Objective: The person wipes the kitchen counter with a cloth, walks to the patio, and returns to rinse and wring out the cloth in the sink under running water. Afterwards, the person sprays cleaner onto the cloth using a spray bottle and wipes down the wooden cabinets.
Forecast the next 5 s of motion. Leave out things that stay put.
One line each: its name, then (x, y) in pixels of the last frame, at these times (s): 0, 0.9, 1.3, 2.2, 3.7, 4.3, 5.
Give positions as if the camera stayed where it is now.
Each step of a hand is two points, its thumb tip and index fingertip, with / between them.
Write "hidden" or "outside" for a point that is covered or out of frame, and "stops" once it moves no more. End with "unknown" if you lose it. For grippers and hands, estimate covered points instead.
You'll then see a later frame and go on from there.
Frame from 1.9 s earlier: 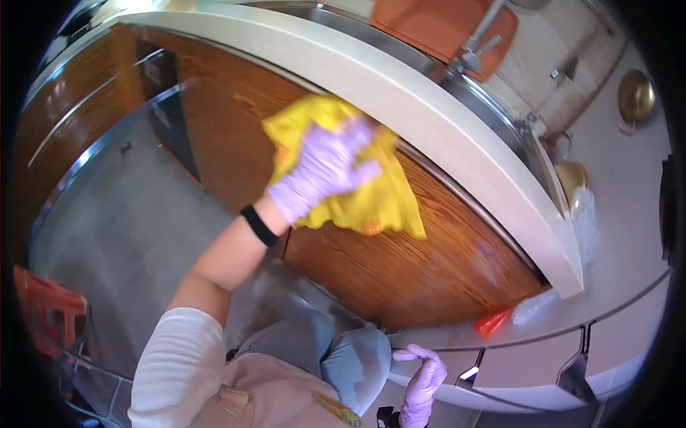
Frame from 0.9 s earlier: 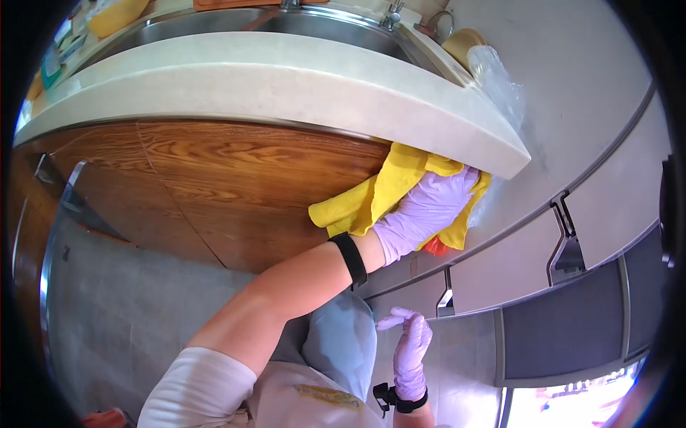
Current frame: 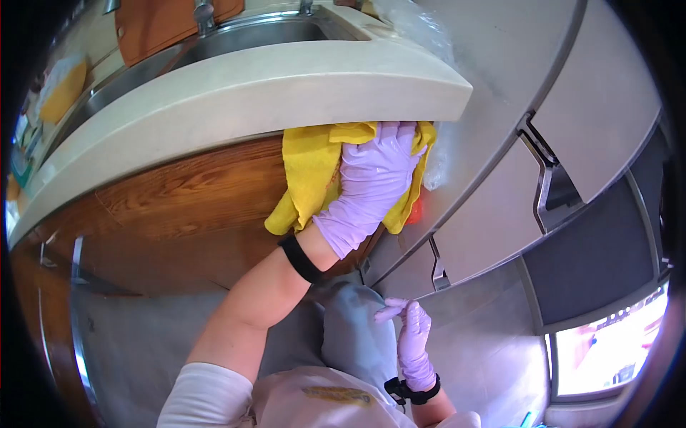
yellow cleaning cloth: (345, 173) (357, 173) (279, 194) (338, 178) (104, 236) (347, 181) (318, 178)
left hand: (422, 137)/(410, 114) (408, 166)/(406, 129) (316, 160)/(303, 129) (356, 166)/(369, 142) (110, 187)/(90, 181) (398, 181)/(396, 147) (361, 176)/(353, 153)
right hand: (415, 299)/(387, 300) (423, 310)/(393, 310) (425, 308)/(395, 310) (434, 326)/(412, 319) (401, 324)/(377, 321) (377, 331)/(353, 326) (382, 334)/(358, 327)

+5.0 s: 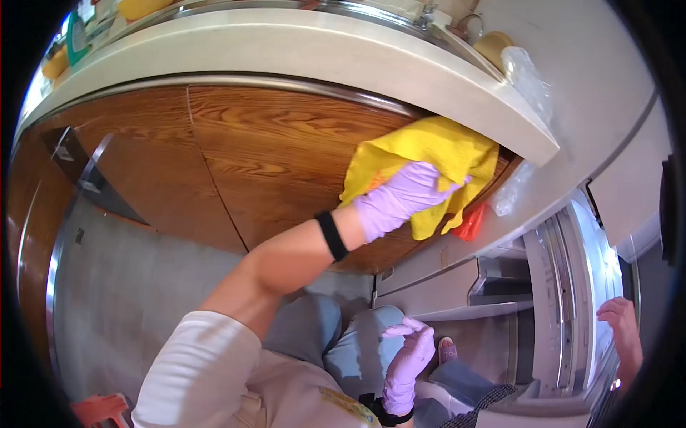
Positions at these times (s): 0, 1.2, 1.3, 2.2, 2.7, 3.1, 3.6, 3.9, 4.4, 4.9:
yellow cleaning cloth: (423, 171) (434, 212) (411, 234) (334, 221) (164, 144) (134, 137) (92, 139) (90, 142) (167, 142) (107, 164)
left hand: (461, 183)/(460, 162) (455, 231)/(458, 217) (431, 249)/(437, 231) (365, 225)/(363, 203) (172, 109)/(140, 94) (149, 101)/(145, 78) (86, 100)/(83, 89) (87, 124)/(84, 117) (188, 135)/(177, 101) (111, 159)/(114, 157)
right hand: (431, 326)/(405, 318) (444, 337)/(422, 329) (446, 339)/(422, 331) (432, 334)/(407, 328) (425, 327)/(401, 321) (372, 291)/(350, 292) (376, 284)/(354, 286) (376, 287)/(353, 289) (366, 267)/(346, 270) (344, 257)/(331, 264)

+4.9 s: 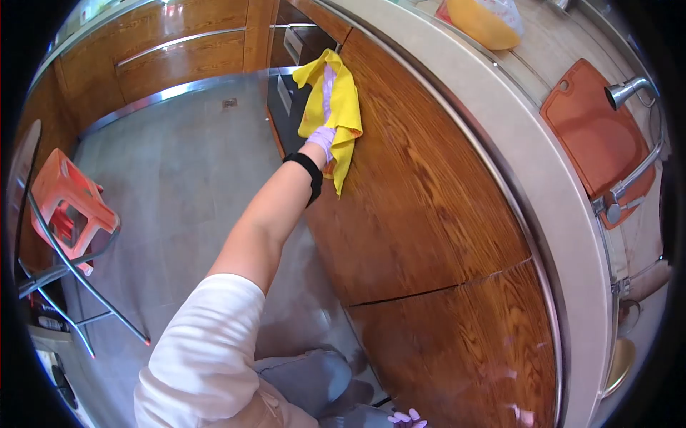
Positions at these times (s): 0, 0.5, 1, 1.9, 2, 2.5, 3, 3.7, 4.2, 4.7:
yellow cleaning cloth: (330, 112) (418, 268) (351, 126) (369, 238) (389, 217) (394, 298) (345, 331) (470, 342) (420, 333) (484, 397)
left hand: (340, 116)/(341, 115) (458, 285)/(463, 247) (353, 108)/(359, 108) (402, 216)/(379, 196) (431, 200)/(406, 173) (431, 316)/(426, 289) (343, 333)/(352, 328) (458, 347)/(495, 363) (427, 337)/(438, 327) outside/(503, 419)
right hand: (429, 421)/(411, 410) (423, 426)/(406, 414) (429, 414)/(413, 404) outside outside outside outside outside outside outside

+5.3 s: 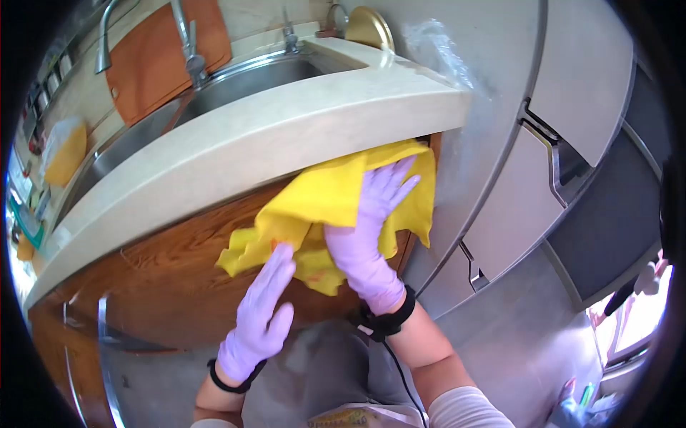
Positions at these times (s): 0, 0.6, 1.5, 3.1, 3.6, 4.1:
yellow cleaning cloth: (338, 214) (408, 198) (381, 285) (330, 266) (388, 213) (332, 215)
left hand: (288, 301)/(292, 259) (126, 281)/(100, 253) (96, 230)/(78, 196) (98, 232)/(80, 199) (104, 241)/(81, 203) (102, 239)/(83, 199)
right hand: (327, 189)/(356, 146) (385, 172)/(424, 137) (368, 276)/(369, 266) (284, 272)/(287, 250) (351, 218)/(376, 185) (315, 200)/(323, 164)

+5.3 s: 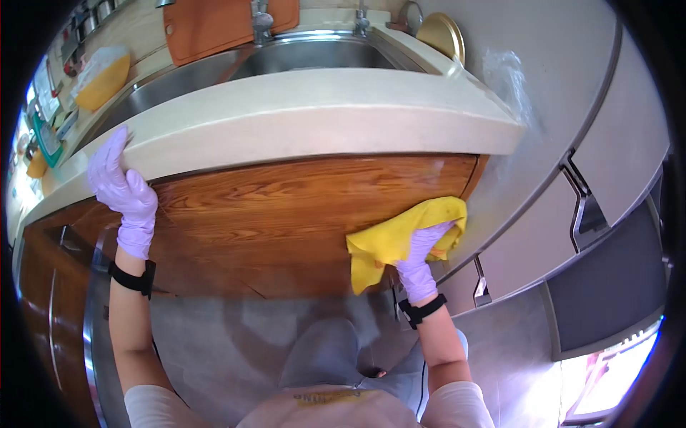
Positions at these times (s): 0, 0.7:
yellow cleaning cloth: (405, 238) (198, 214)
left hand: (131, 164)/(121, 124) (207, 288)/(169, 255)
right hand: (389, 220)/(439, 200) (173, 216)/(164, 193)

